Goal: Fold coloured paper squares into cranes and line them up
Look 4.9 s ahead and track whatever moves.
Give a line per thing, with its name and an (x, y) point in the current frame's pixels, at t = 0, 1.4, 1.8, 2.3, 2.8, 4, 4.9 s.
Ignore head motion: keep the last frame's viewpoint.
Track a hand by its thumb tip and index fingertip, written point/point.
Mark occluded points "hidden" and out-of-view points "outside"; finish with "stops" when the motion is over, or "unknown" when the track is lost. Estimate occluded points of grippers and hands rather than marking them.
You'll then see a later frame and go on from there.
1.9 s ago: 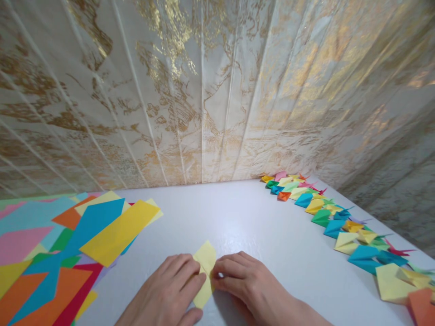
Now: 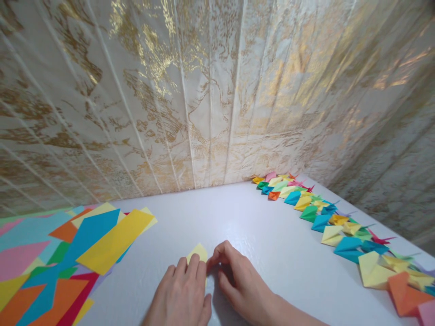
pale yellow origami paper: (199, 256) (198, 263) (197, 266) (196, 265) stops
right hand: (225, 277)/(213, 267) (209, 276)/(203, 279) (209, 283)/(204, 294) (217, 284)/(194, 289) (213, 288)/(196, 293) (208, 297)/(199, 290) (216, 294)/(208, 295)

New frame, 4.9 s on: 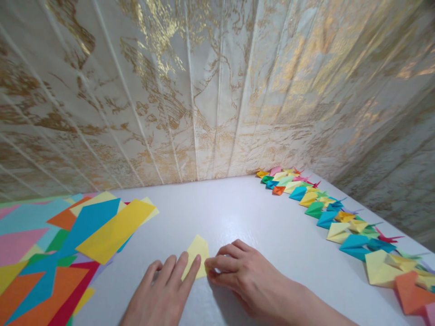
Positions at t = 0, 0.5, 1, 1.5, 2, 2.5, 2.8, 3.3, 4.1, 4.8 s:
pale yellow origami paper: (199, 254) (198, 253) (213, 259) (212, 272) (212, 273) (211, 271) (206, 272) (205, 272) (205, 272) (211, 270)
right hand: (220, 288)/(212, 288) (206, 281)/(212, 289) (226, 259)/(207, 262) (222, 276)/(210, 266) (224, 273)/(217, 272) (219, 287)/(213, 271) (218, 266)/(210, 272) (208, 261)/(211, 260) (227, 259)/(213, 244) (207, 274)/(207, 260)

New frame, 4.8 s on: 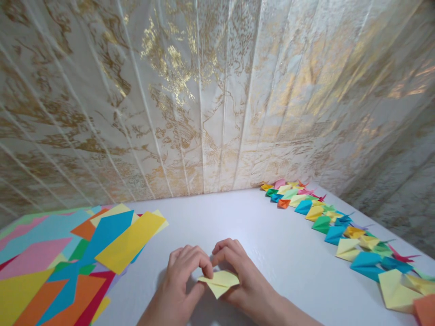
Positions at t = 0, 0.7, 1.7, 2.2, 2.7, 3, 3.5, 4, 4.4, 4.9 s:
pale yellow origami paper: (219, 283) (209, 286) (205, 270) (205, 272) (205, 270) (206, 270) (204, 272) (204, 271) (207, 270) (201, 273)
left hand: (200, 277)/(207, 281) (202, 302)/(202, 298) (193, 272)/(193, 281) (193, 273)/(193, 280) (196, 271)/(200, 275) (196, 272)/(199, 277) (187, 281)/(198, 278) (192, 289)/(199, 280) (193, 274)/(198, 279) (207, 280)/(212, 269)
right hand: (215, 287)/(215, 272) (219, 286)/(216, 290) (214, 262)/(221, 267) (215, 262)/(220, 266) (211, 269)/(207, 267) (202, 280)/(204, 270) (213, 272)/(206, 265) (218, 270)/(207, 262) (211, 281)/(203, 271) (217, 271)/(206, 273)

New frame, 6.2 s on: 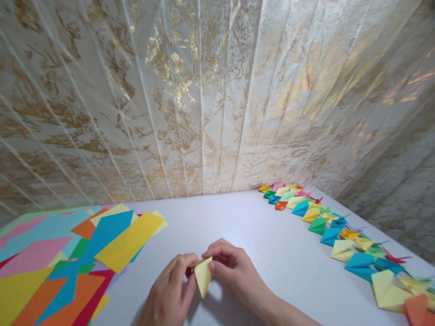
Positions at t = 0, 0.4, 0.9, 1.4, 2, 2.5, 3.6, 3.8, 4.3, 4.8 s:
pale yellow origami paper: (203, 274) (205, 271) (208, 262) (202, 264) (202, 262) (204, 264) (201, 267) stops
left hand: (193, 271)/(198, 267) (200, 266)/(198, 279) (199, 266)/(212, 270) (200, 260)/(209, 250) (201, 258)/(206, 251) (201, 264)/(207, 255) (207, 270)/(212, 258) (208, 270)/(213, 258) (208, 270)/(212, 262) (209, 272)/(209, 276)
right hand: (206, 266)/(203, 264) (210, 259)/(208, 263) (213, 252)/(218, 252) (210, 266)/(206, 264) (206, 266)/(208, 272) (214, 270)/(211, 263) (210, 270)/(207, 274) (210, 269)/(207, 274) (212, 268)/(211, 273) (212, 269)/(211, 276)

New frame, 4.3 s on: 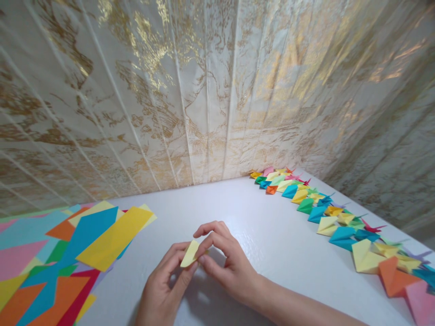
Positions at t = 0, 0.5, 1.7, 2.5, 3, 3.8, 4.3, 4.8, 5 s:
pale yellow origami paper: (190, 254) (190, 257) (195, 246) (192, 246) (191, 252) stops
left hand: (197, 259)/(202, 251) (198, 261)/(199, 265) (191, 263)/(199, 252) (193, 256)/(196, 256) (189, 259)/(197, 248) (196, 258)/(201, 248) (195, 260)/(199, 249) (197, 260)/(202, 252) (195, 258)/(201, 253)
right hand: (201, 256)/(199, 262) (200, 258)/(198, 265) (201, 253)/(203, 258) (203, 250)/(198, 245) (204, 250)/(197, 247) (196, 254)/(193, 255) (197, 255)/(201, 257) (200, 251)/(198, 253) (201, 254)/(197, 256)

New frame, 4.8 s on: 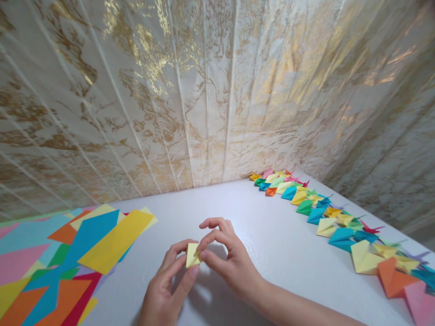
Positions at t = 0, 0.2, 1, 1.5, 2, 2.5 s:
right hand: (201, 254)/(199, 255) (201, 256)/(197, 259) (196, 257)/(192, 261) (196, 257)/(193, 266) (202, 261)/(196, 264) (206, 259)/(198, 265)

